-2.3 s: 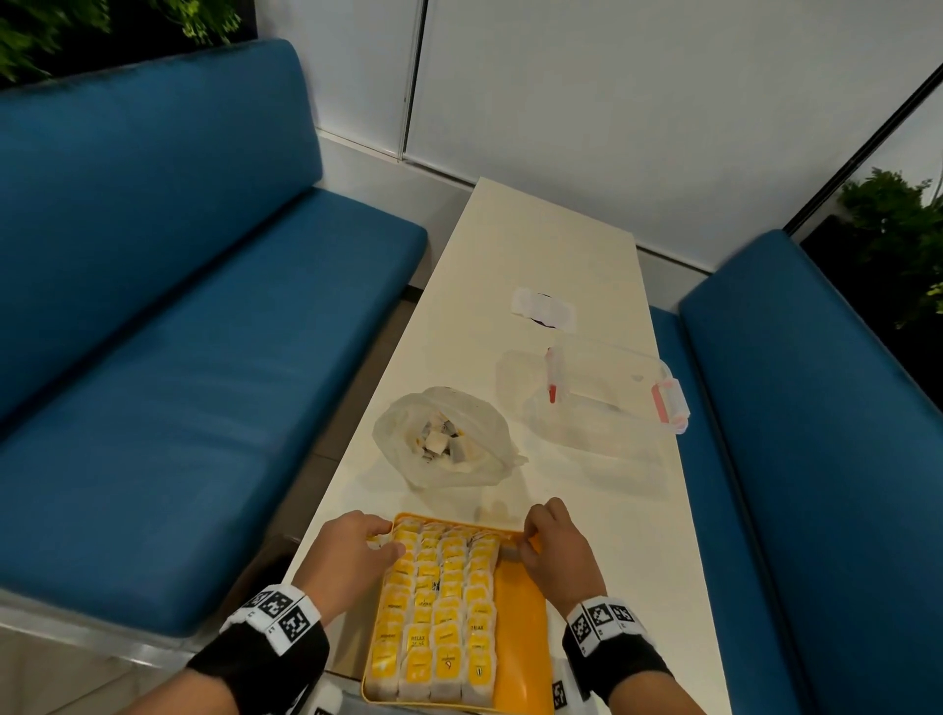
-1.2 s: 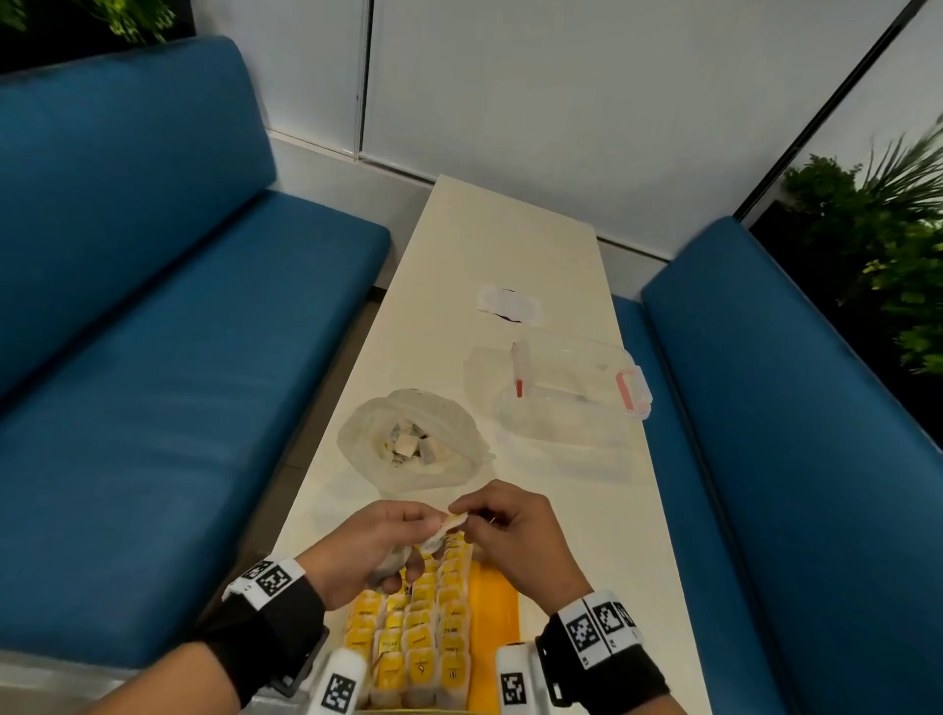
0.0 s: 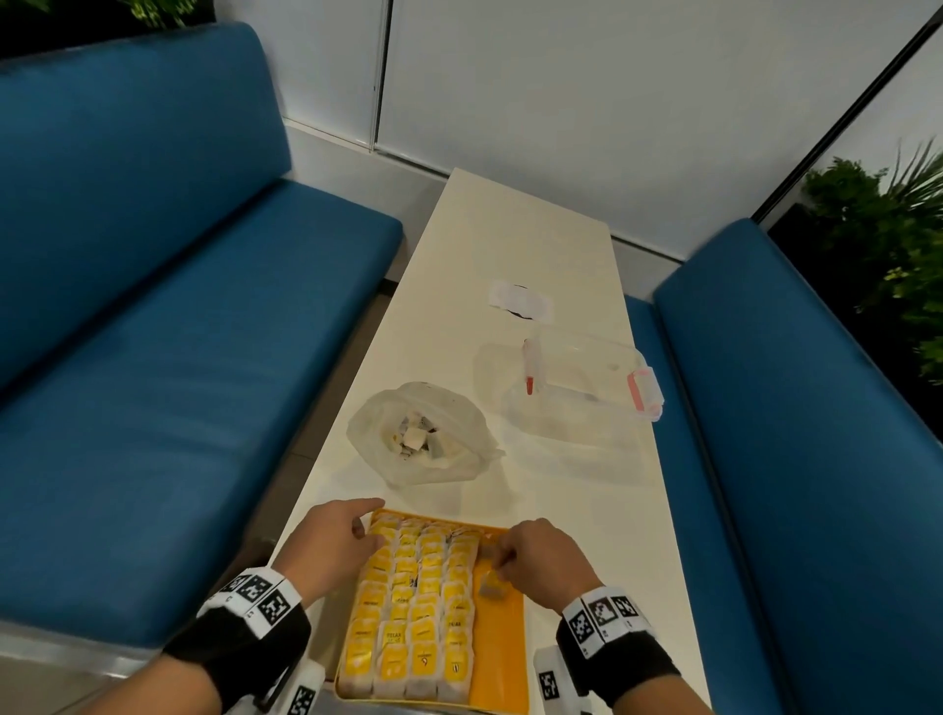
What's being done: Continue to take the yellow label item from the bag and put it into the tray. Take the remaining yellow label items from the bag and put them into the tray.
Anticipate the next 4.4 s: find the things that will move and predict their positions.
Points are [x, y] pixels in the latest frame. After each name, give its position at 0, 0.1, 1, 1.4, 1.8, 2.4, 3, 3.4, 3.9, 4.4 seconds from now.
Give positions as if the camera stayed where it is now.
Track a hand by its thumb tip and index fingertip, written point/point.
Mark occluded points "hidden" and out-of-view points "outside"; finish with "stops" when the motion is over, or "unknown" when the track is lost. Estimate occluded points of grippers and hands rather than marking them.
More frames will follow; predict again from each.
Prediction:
yellow-label tea bag: [492, 584] [490, 575] [488, 557] stops
yellow-label tea bag: hidden hidden hidden [388, 553] [397, 554] [430, 513] [456, 516] [492, 634] [486, 576] [485, 571]
left hand: [381, 529]/[383, 493] [381, 530]/[384, 492] [373, 487]/[377, 487] [397, 455]/[443, 467] [421, 458]/[464, 479] [437, 522]/[435, 524] [419, 526]/[409, 516] [377, 536]/[381, 499] [377, 535]/[381, 500] [378, 514]/[376, 506]
right hand: [509, 568]/[496, 570] [504, 559]/[495, 557] [494, 535]/[503, 531] [420, 534]/[407, 520] [418, 543]/[415, 546] [445, 513]/[444, 500] [476, 517]/[465, 519] [503, 608]/[493, 608] [504, 555]/[498, 561] [475, 498]/[501, 469]

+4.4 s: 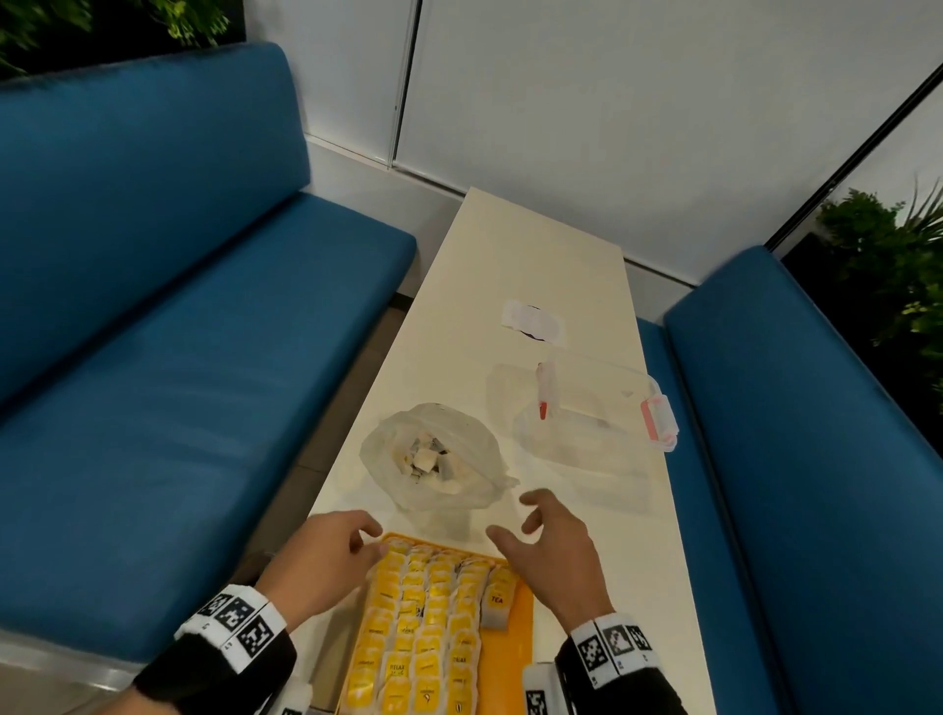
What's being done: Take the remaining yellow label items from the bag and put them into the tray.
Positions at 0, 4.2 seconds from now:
translucent plastic bag: [436, 457] [373, 444]
bunch of yellow-label tea bags: [427, 458] [408, 442]
left hand: [388, 540]/[386, 531] [356, 496]/[363, 446]
right hand: [488, 527]/[515, 498] [449, 473]/[444, 470]

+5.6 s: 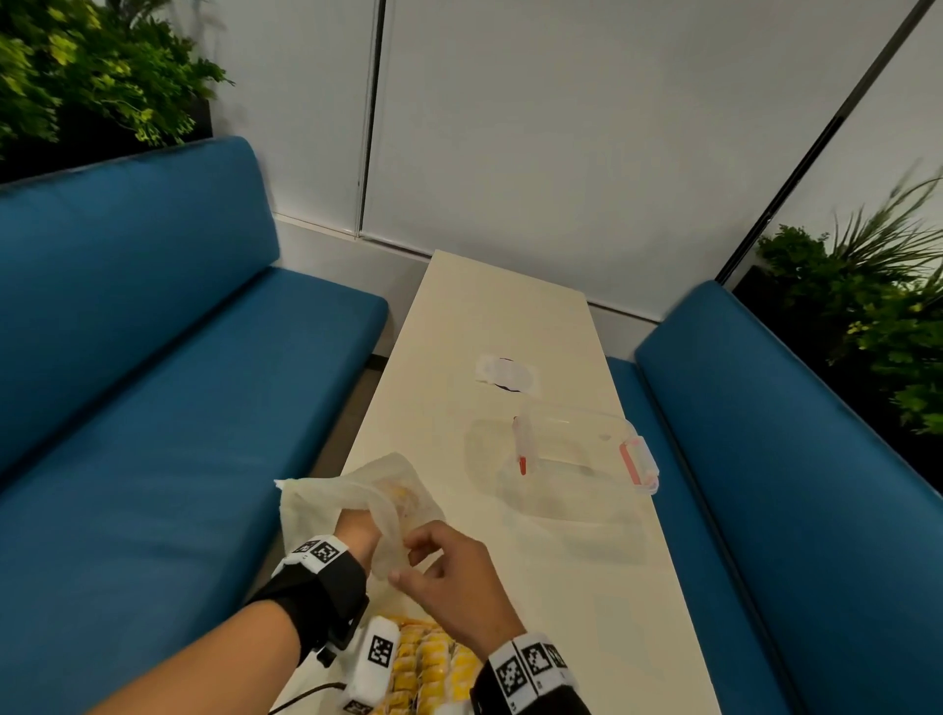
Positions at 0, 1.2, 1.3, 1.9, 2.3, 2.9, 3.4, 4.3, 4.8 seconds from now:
translucent plastic bag: [365, 504] [409, 526] [395, 532] stops
bunch of yellow-label tea bags: hidden [374, 632] [378, 639] [378, 647] [388, 653] [380, 658] [365, 684] [361, 687] [368, 679]
yellow-label tea bag: hidden hidden hidden hidden hidden hidden [498, 671] [494, 706] [495, 706]
left hand: [397, 517]/[397, 528] [393, 588]/[414, 597] [395, 595]/[420, 604] [402, 603]/[433, 605] [409, 608]/[438, 615] [403, 616]/[430, 615] [387, 637]/[412, 646] [383, 639]/[406, 645] [389, 631]/[411, 641]
right hand: [391, 575]/[400, 552] [498, 556]/[489, 548] [489, 561]/[488, 538] [436, 645]/[412, 618] [431, 647]/[436, 643] [439, 638]/[426, 633] [517, 663]/[501, 663] [513, 678]/[500, 677] [506, 668]/[503, 665]

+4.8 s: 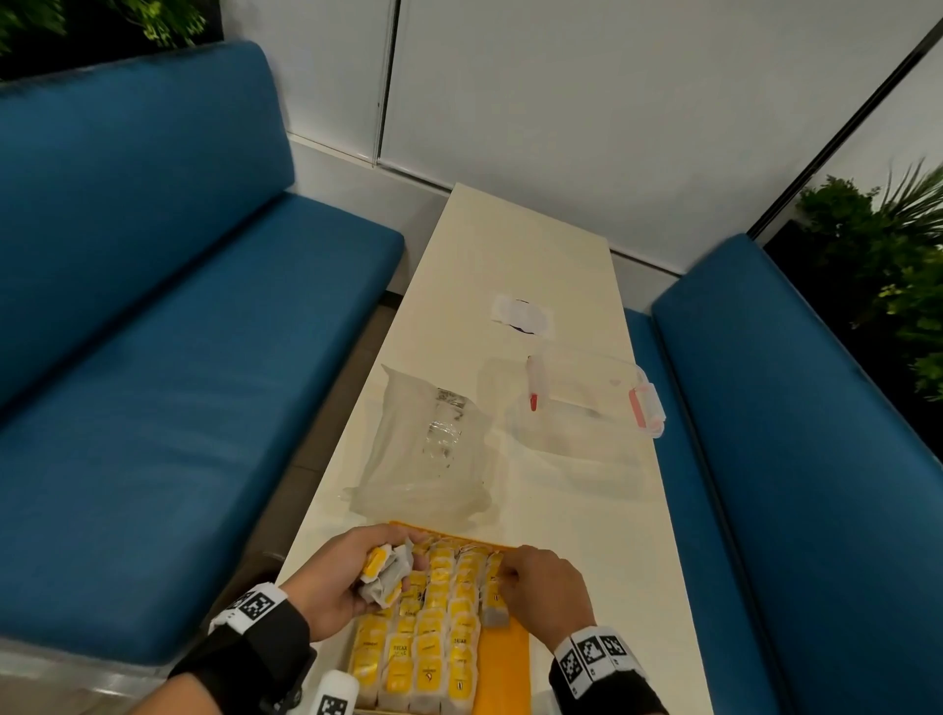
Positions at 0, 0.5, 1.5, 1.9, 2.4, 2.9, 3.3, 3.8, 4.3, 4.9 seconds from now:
bunch of yellow-label tea bags: [385, 572] [409, 550] [401, 545] [403, 548] [400, 550] [403, 550] [402, 554] [402, 557] [399, 561] [414, 564]
yellow-label tea bag: hidden [409, 531] [431, 513] [439, 510] [491, 518] [502, 610] [497, 637] [493, 614] [487, 613] [485, 614]
left hand: [404, 535]/[423, 545] [423, 503]/[447, 520] [414, 499]/[441, 507] [424, 520]/[435, 509] [416, 524]/[427, 513] [424, 526]/[432, 516] [420, 527]/[431, 518] [419, 526]/[428, 518] [415, 524]/[427, 519] [435, 515]/[445, 525]
right hand: [506, 575]/[503, 573] [405, 538]/[422, 547] [446, 511]/[446, 504] [459, 506]/[456, 499] [513, 505]/[500, 507] [519, 587]/[500, 596] [510, 604]/[497, 610] [504, 587]/[492, 588] [495, 585]/[486, 576] [431, 542]/[441, 537]

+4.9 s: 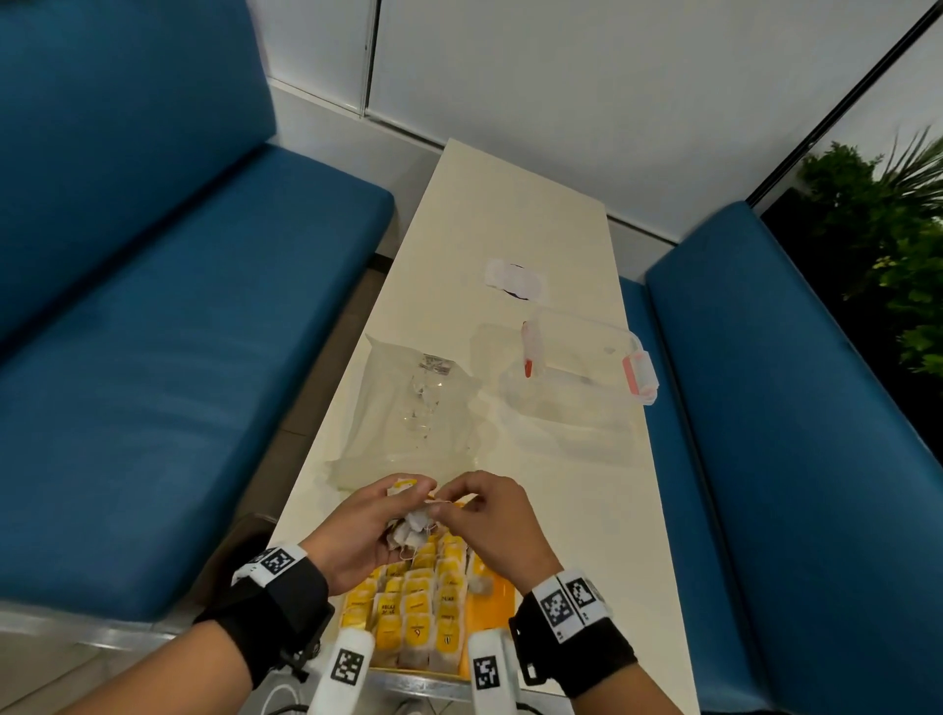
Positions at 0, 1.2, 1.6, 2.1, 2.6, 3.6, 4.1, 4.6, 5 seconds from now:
yellow-label tea bag: [423, 515] [461, 497] [487, 587] [480, 594] [477, 591] hidden hidden hidden [480, 577]
left hand: [429, 479]/[440, 489] [418, 492]/[429, 484] [422, 490]/[431, 486] [422, 492]/[430, 485] [415, 487]/[429, 488] [401, 464]/[438, 499] [404, 467]/[443, 507] [418, 489]/[438, 510] [426, 498]/[437, 504]
right hand: [426, 505]/[435, 501] [484, 498]/[477, 495] [500, 568]/[486, 569] [489, 568]/[477, 569] [475, 587]/[486, 578] [414, 524]/[402, 493] [406, 531]/[408, 484] [432, 501]/[421, 497] [440, 498]/[440, 496]

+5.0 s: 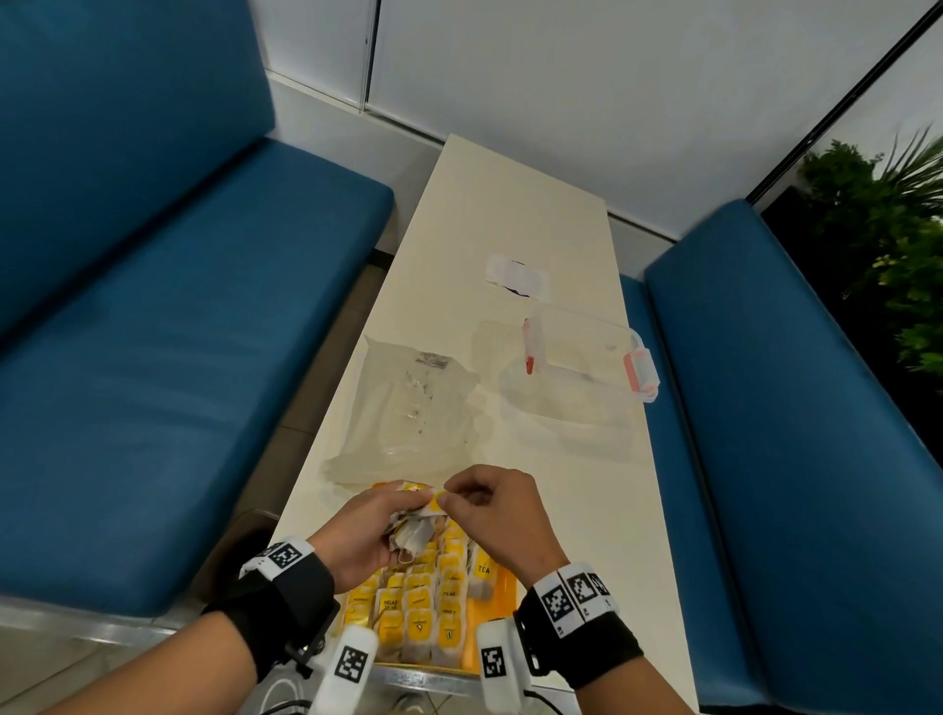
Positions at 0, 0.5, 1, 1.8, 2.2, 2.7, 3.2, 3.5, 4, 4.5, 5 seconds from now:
yellow-label tea bag: [429, 503] [486, 524] [483, 619] [476, 604] [479, 600] stops
yellow-label tea bag: hidden hidden hidden hidden hidden [422, 519] [433, 507] [441, 497] [436, 491] [476, 498] [486, 636]
left hand: [429, 494]/[439, 500] [420, 492]/[435, 496] [425, 494]/[437, 498] [421, 492]/[435, 500] [406, 476]/[435, 504] [414, 471]/[449, 515] [433, 489]/[450, 509] [433, 501]/[432, 509] [426, 499]/[434, 511] stops
right hand: [443, 495]/[443, 492] [507, 515]/[493, 515] [499, 590]/[483, 598] [486, 567]/[481, 574] [489, 592]/[490, 610] [433, 512]/[419, 507] [448, 494]/[434, 485] [462, 481]/[450, 475] [456, 493]/[443, 484] [503, 493]/[492, 492] [503, 610]/[494, 615]

